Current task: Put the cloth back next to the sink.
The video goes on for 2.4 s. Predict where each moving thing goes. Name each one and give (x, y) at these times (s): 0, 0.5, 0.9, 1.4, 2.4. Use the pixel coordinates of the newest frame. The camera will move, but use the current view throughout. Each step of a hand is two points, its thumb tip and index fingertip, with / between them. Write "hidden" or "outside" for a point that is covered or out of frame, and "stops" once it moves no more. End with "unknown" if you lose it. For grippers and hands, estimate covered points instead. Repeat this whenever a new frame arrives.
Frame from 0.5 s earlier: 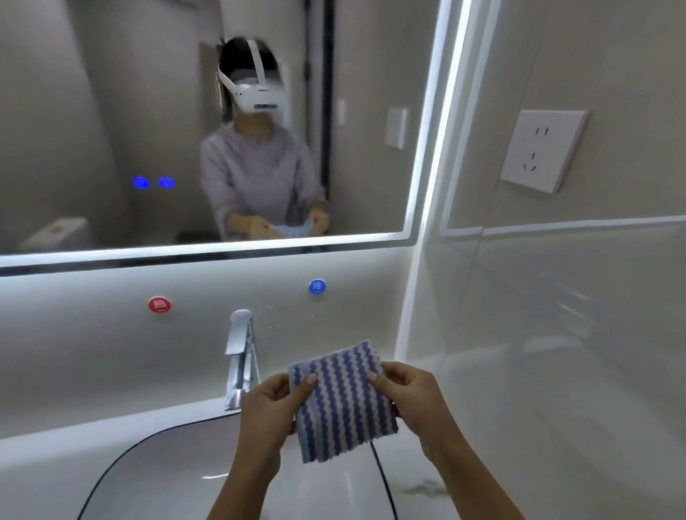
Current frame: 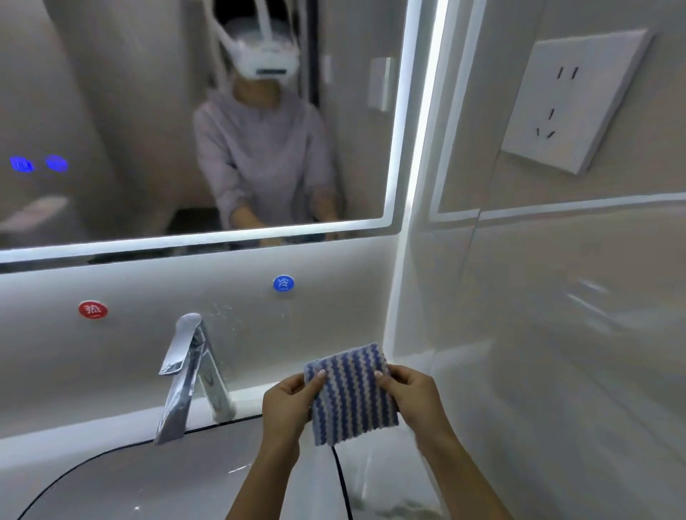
blue and white striped cloth: (350, 393) (358, 391) (355, 402) (353, 411) (352, 413)
left hand: (325, 376)/(324, 376) (338, 375)/(336, 379) (339, 387)/(332, 394) (328, 400)/(327, 400) (340, 397)/(328, 374)
right hand: (375, 373)/(372, 367) (377, 376)/(371, 380) (371, 392)/(367, 393) (370, 396)/(368, 399) (364, 406)/(374, 384)

